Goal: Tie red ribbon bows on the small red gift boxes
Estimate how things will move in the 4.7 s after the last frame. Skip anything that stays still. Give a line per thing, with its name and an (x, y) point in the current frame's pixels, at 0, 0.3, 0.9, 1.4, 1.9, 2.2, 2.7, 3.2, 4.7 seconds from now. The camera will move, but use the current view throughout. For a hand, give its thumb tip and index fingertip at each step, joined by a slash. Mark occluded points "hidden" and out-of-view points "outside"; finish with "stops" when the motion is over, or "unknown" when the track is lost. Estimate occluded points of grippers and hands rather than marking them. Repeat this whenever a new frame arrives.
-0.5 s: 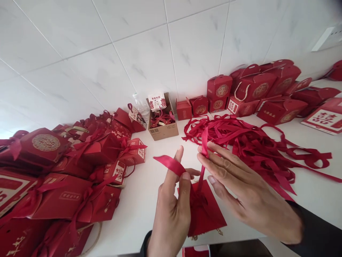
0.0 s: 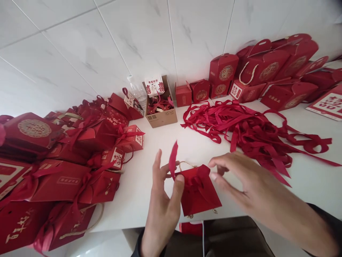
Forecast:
red satin ribbon: (191, 180) (191, 181) (192, 183) (194, 183) (197, 180) (198, 183) (192, 170) (191, 178) (194, 181)
left hand: (179, 175)/(163, 151) (193, 191)/(194, 175) (185, 183)/(186, 183) (187, 186)/(190, 181) (179, 187)/(185, 187) (172, 194)/(176, 197) (181, 149)/(184, 130) (173, 149)/(178, 135) (186, 181)/(190, 183)
right hand: (213, 172)/(208, 166) (203, 181)/(200, 186) (206, 180)/(197, 175) (204, 175)/(199, 176) (217, 170)/(218, 171) (229, 169)/(228, 171) (202, 166)/(188, 136) (210, 163)/(197, 141) (205, 178)/(196, 175)

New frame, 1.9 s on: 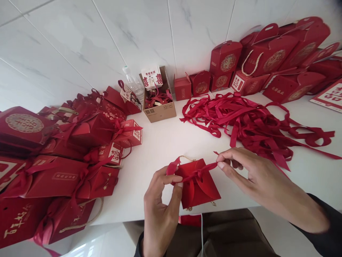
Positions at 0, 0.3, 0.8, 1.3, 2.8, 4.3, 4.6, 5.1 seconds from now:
red satin ribbon: (196, 175) (197, 178) (190, 165) (189, 173) (193, 176) (193, 180) (194, 175) (190, 171)
left hand: (178, 182)/(183, 182) (170, 189)/(174, 191) (178, 144)/(182, 123) (171, 143)/(176, 129) (184, 176)/(189, 178) (177, 179)/(177, 194) (159, 177)/(163, 188) (178, 160)/(175, 150)
right hand: (216, 165)/(217, 166) (228, 164)/(227, 165) (201, 161)/(186, 129) (209, 158)/(196, 135) (204, 173)/(195, 170) (215, 164)/(207, 158) (220, 164)/(211, 154) (202, 175)/(187, 150)

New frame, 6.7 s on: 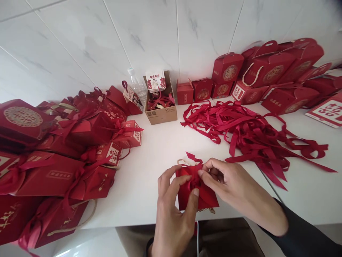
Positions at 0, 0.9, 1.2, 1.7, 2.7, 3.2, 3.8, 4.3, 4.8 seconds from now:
small red gift box with gold chain: (197, 189) (197, 190) (198, 191) (201, 196) stops
red satin ribbon: (193, 181) (195, 185) (196, 186) (198, 192) (199, 188) stops
left hand: (191, 189)/(193, 179) (181, 187)/(185, 191) (180, 188)/(182, 190) (181, 182)/(185, 190) (179, 171)/(186, 166) (176, 180)/(184, 175) (175, 177)/(177, 167) (178, 179)/(183, 177) (183, 179)/(187, 179)
right hand: (198, 169)/(206, 180) (204, 171)/(212, 181) (209, 172)/(217, 180) (207, 170)/(210, 178) (214, 165)/(209, 161) (215, 177)/(210, 174) (213, 179)/(211, 172) (218, 180)/(214, 179) (213, 185)/(206, 183)

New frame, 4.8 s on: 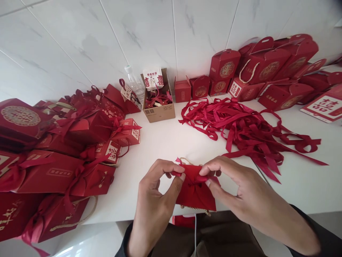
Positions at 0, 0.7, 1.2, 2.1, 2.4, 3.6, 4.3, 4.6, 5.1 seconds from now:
red satin ribbon: (194, 181) (193, 177) (194, 174) (195, 178) (197, 177) (194, 182) (195, 176) (191, 171) (193, 175)
left hand: (180, 174)/(184, 173) (190, 179)/(191, 160) (196, 180)/(199, 170) (183, 173)/(183, 178) (189, 178)/(192, 178) (168, 190)/(176, 187) (190, 172)/(193, 170) (186, 176)/(187, 162) (188, 176)/(192, 175)
right hand: (209, 179)/(202, 177) (202, 177)/(193, 170) (202, 172)/(198, 178) (212, 171)/(214, 169) (213, 170)/(215, 169) (218, 170)/(214, 174) (201, 174)/(193, 167) (200, 172)/(191, 167) (199, 172)/(194, 174)

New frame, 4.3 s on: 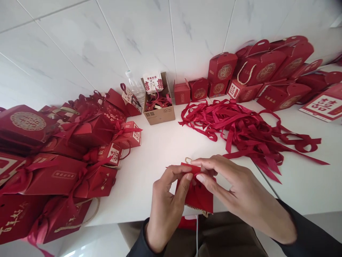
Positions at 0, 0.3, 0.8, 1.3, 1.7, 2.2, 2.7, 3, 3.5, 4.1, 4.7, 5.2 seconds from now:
small red gift box with gold chain: (196, 190) (196, 189) (195, 189) (195, 189) (196, 189) (199, 192) (204, 192) stops
red satin ribbon: (194, 176) (190, 172) (192, 176) (194, 176) (193, 176) (197, 180) (198, 177) (197, 175) (200, 178) (199, 180) (205, 180) (207, 187)
left hand: (190, 172)/(192, 170) (186, 177)/(187, 163) (187, 176)/(191, 176) (188, 171)/(193, 173) (194, 175)/(198, 175) (197, 173)/(203, 179) (205, 178)/(211, 181) (202, 170)/(205, 188) (200, 167)/(209, 186) (198, 167)/(209, 174) (201, 172)/(206, 174) (198, 169)/(207, 169)
right hand: (200, 174)/(192, 168) (199, 173)/(190, 168) (197, 172)/(194, 175) (203, 176)/(196, 173) (203, 169)/(200, 175) (204, 177)/(193, 179) (202, 170)/(191, 171) (204, 167)/(193, 164) (206, 169)/(197, 165) (210, 179)/(201, 172) (212, 170)/(205, 171) (207, 175)/(205, 179)

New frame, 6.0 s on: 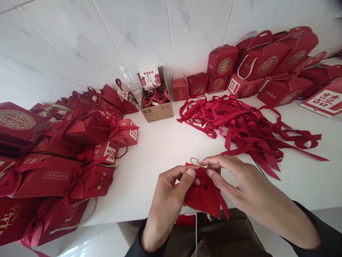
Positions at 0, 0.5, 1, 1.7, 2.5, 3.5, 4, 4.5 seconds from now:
red satin ribbon: (205, 182) (202, 176) (205, 174) (207, 188) (199, 178) (197, 184) (200, 177) (201, 173)
left hand: (197, 167)/(202, 182) (196, 167)/(201, 176) (193, 168)/(200, 175) (202, 176)/(206, 178) (195, 173)/(194, 157) (184, 184)/(182, 185) (193, 176)/(203, 176) (193, 172)/(199, 174)
right hand: (210, 169)/(202, 167) (207, 170)/(202, 165) (219, 165)/(212, 160) (230, 174)/(214, 165) (204, 176)/(200, 173) (208, 176)/(203, 171) (205, 175)/(198, 173) (208, 171)/(204, 170)

